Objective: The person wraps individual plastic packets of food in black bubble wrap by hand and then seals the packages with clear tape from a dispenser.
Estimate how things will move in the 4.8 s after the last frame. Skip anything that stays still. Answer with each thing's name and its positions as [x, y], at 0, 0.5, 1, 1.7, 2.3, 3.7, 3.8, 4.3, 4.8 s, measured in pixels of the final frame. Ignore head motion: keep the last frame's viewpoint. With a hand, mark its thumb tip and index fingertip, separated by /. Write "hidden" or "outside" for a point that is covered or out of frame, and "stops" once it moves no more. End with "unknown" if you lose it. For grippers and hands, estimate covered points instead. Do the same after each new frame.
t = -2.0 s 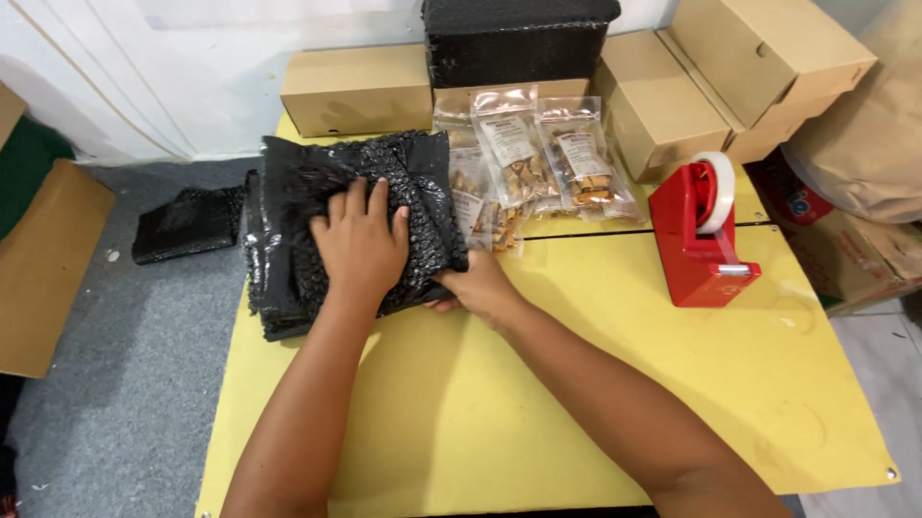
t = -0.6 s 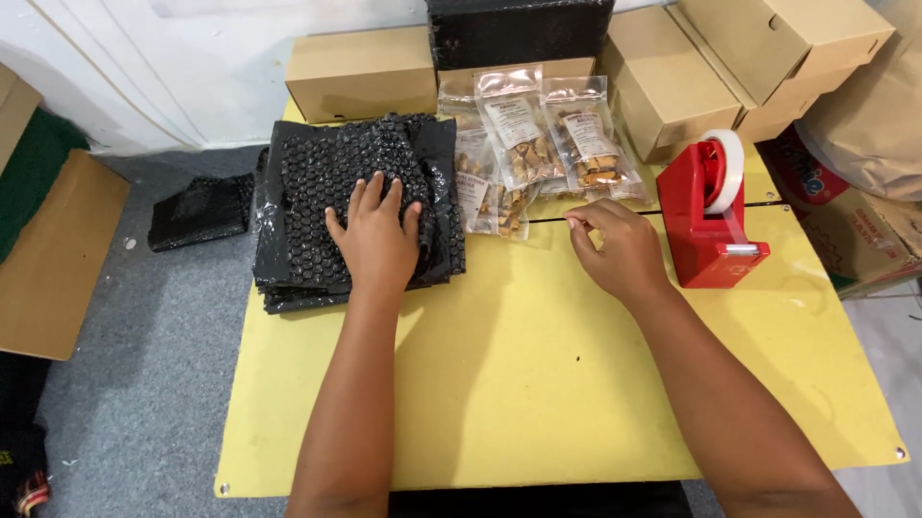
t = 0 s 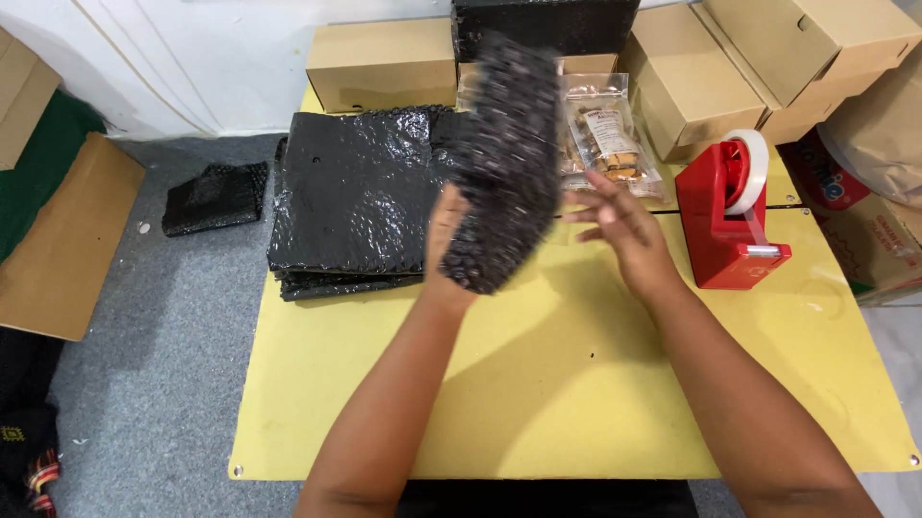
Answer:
black bubble wrap sheet: [504, 161] [595, 205] [616, 211] [564, 257] [572, 280] [586, 334] [579, 337] [602, 335] [616, 327]
stack of black bubble wrap sheets: [367, 201] [367, 201] [367, 201] [367, 201] [367, 201] [367, 201] [367, 201] [367, 195] [359, 180]
left hand: [473, 193]/[488, 173] [499, 214]/[482, 178] [499, 215]/[487, 180] [479, 225]/[472, 177] [562, 294]/[558, 241] [566, 304]/[560, 282] [565, 319]/[566, 283] [468, 241]/[443, 191] [453, 242]/[426, 179]
right hand: [604, 213]/[590, 174] [608, 193]/[625, 184] [615, 197]/[644, 183] [643, 197]/[645, 197] [566, 284]/[570, 231] [594, 279]/[597, 246] [612, 276]/[621, 239] [628, 264]/[625, 251] [632, 255]/[629, 242]

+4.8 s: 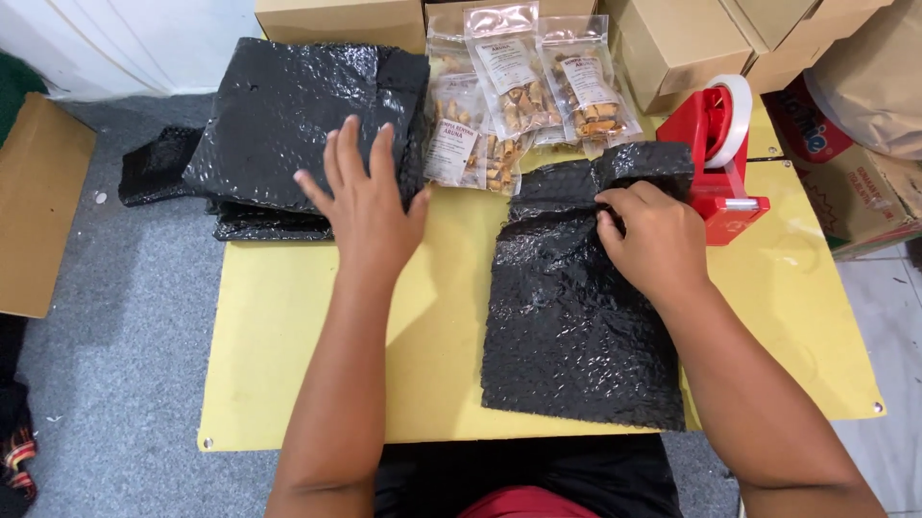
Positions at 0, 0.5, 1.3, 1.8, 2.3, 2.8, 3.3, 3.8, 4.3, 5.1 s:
black bubble wrap sheet: [588, 288] [564, 246] [536, 246] [544, 252] [553, 247] [548, 255] [544, 251] [540, 231] stops
clear plastic snack packet: [585, 83] [585, 83] [585, 83] [584, 71] [602, 44] [567, 62] [643, 46] [663, 49] [629, 64] [546, 177]
left hand: [419, 204]/[384, 134] [501, 212]/[470, 144] [519, 268]/[511, 216] [587, 140]/[577, 97] [594, 151]/[568, 98] [518, 143]/[499, 108] [531, 190]/[519, 161] [546, 219]/[533, 174] [542, 207]/[540, 159] [529, 194]/[526, 150]
right hand: [605, 213]/[602, 199] [561, 233]/[581, 149] [563, 227]/[556, 201] [641, 110]/[643, 98] [646, 83]/[643, 73] [607, 135]/[608, 125] [658, 126]/[660, 120] [676, 124]/[680, 118] [652, 129]/[654, 124] [583, 164]/[577, 149]

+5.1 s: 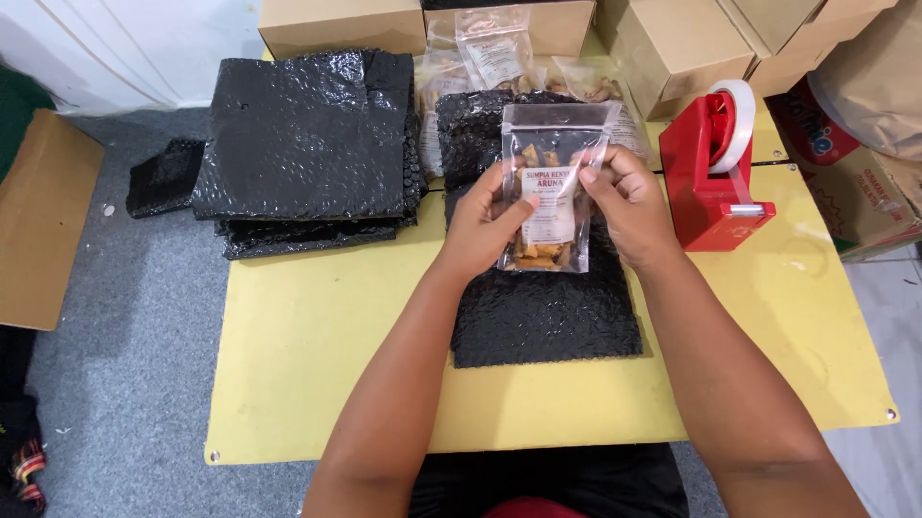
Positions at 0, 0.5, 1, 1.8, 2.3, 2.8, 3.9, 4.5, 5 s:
clear plastic snack packet: [549, 190] [540, 222] [546, 212] [566, 187] [551, 183] [538, 184] [578, 152] [545, 214] [548, 249]
left hand: [532, 204]/[528, 160] [517, 177]/[523, 161] [518, 173]/[527, 169] [527, 175]/[530, 159] [521, 176]/[515, 193] [512, 168]/[503, 149] [529, 186]/[499, 143] [500, 228]/[474, 189] [500, 250]/[479, 209]
right hand: [586, 174]/[579, 159] [571, 181]/[562, 168] [580, 166]/[571, 165] [581, 176]/[587, 169] [569, 173]/[613, 147] [533, 208]/[539, 182] [615, 150]/[614, 139] [581, 202]/[593, 160] [583, 240]/[580, 195]

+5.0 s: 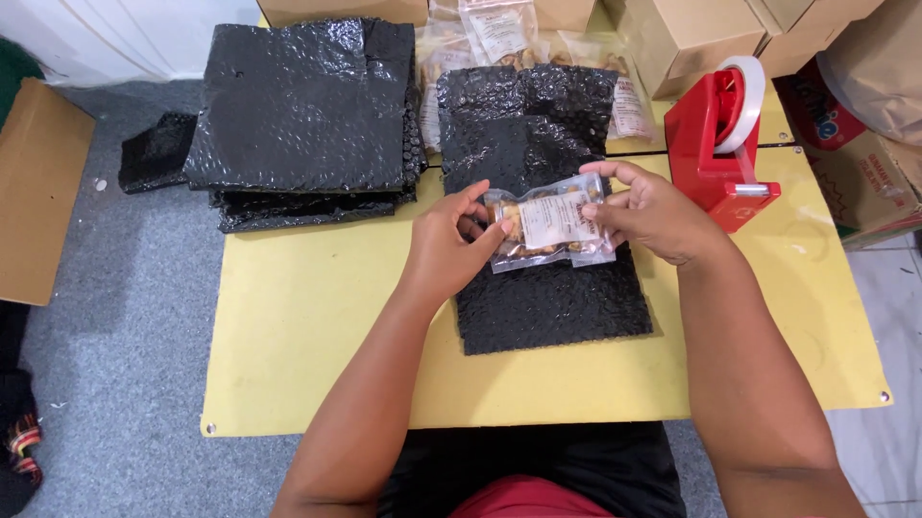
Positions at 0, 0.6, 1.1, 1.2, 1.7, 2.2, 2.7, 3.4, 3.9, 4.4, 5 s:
black bubble wrap sheet: [542, 213] [536, 197] [519, 143] [501, 141] [497, 174] [539, 245] [546, 233] [521, 141] [532, 151] [541, 166] [537, 162]
clear plastic snack packet: [550, 223] [621, 117] [670, 82] [680, 80] [655, 89] [569, 173] [581, 181] [600, 218] [623, 132] [545, 188] [533, 198]
left hand: [501, 224]/[481, 183] [532, 243]/[533, 236] [472, 182]/[492, 166] [470, 185]/[492, 170] [474, 211]/[502, 204] [412, 178]/[496, 203] [509, 141]/[513, 144] [483, 124]/[494, 99] [525, 199]/[523, 184] [538, 289]/[540, 242] [486, 212]/[460, 162]
right hand: [585, 216]/[583, 171] [670, 129]/[699, 94] [728, 113]/[763, 76] [734, 111]/[769, 74] [706, 127]/[734, 77] [625, 167]/[635, 123] [643, 167]/[651, 109] [664, 193]/[660, 124] [684, 132]/[706, 80] [585, 179]/[598, 136] [574, 189]/[584, 152]

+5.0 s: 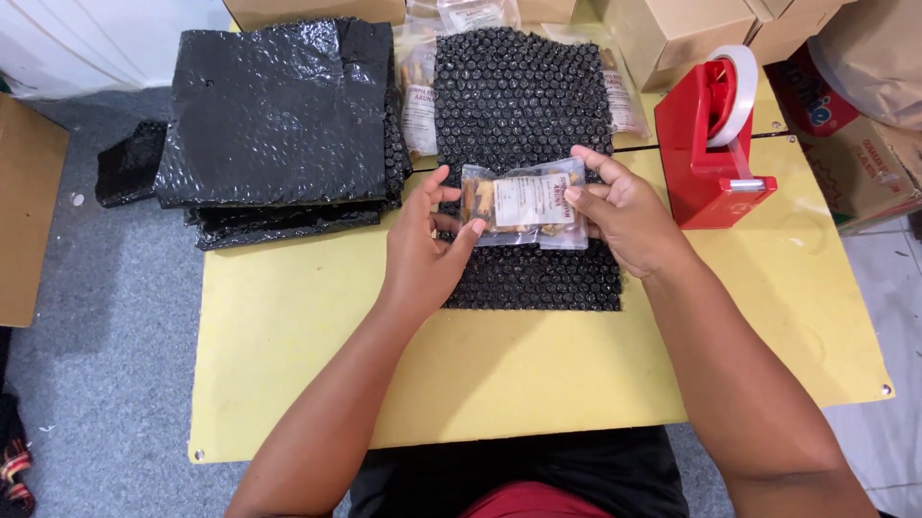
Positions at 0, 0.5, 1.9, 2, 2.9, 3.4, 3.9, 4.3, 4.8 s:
black bubble wrap sheet: [526, 165] [526, 165] [525, 160] [524, 158] [512, 149] [520, 141] [522, 137] [515, 154] [511, 189]
clear plastic snack packet: [523, 204] [537, 220] [532, 221] [530, 221] [528, 206] [531, 201] [534, 191] hidden hidden
left hand: [474, 223]/[444, 171] [490, 236]/[484, 210] [507, 262]/[495, 257] [506, 251]/[497, 251] [492, 244]/[495, 222] [524, 248]/[527, 239] [529, 238]/[526, 206] [519, 232]/[518, 209] [502, 237]/[489, 217]
right hand: [565, 193]/[574, 153] [583, 214]/[591, 170] [565, 292]/[553, 262] [568, 273]/[560, 256] [591, 238]/[582, 227] [588, 230]/[584, 221] [569, 253]/[566, 223] [578, 233]/[559, 208] [574, 215]/[567, 195]

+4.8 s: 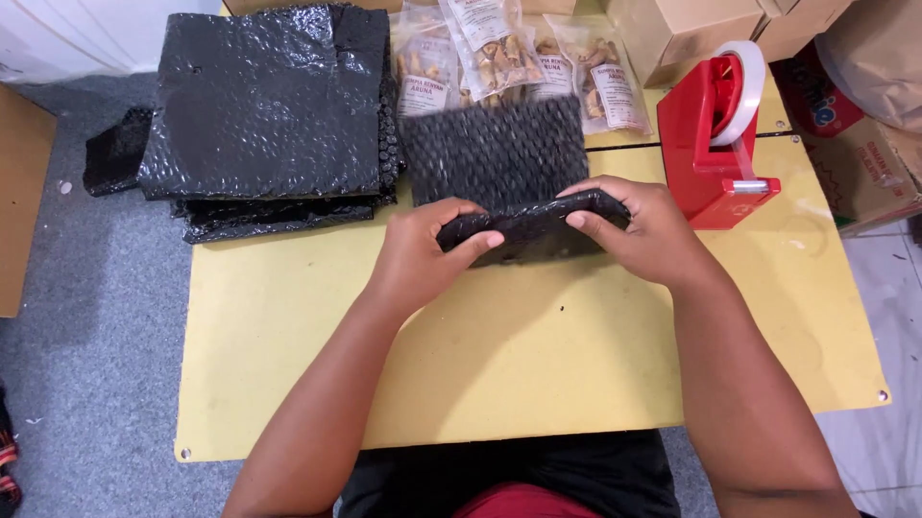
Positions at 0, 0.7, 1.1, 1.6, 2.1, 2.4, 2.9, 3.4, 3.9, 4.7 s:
black bubble wrap sheet: [507, 187] [527, 229] [529, 226] [533, 227] [536, 230] [544, 233] [533, 244] [530, 245] [525, 244] [522, 229]
left hand: [497, 237]/[483, 216] [477, 217]/[472, 214] [517, 245]/[515, 210] [538, 279]/[532, 214] [539, 290]/[533, 212] [540, 294]/[543, 209] [556, 268]/[539, 231] [549, 263]/[537, 231] [549, 265]/[550, 222] [566, 233]/[549, 210]
right hand: [571, 214]/[564, 194] [573, 228]/[579, 233] [577, 234]/[597, 225] [604, 213]/[599, 221] [574, 233]/[576, 227] [581, 261]/[578, 249] [568, 258]/[572, 243] [557, 215]/[557, 191] [522, 194]/[528, 183] [512, 159]/[516, 154]

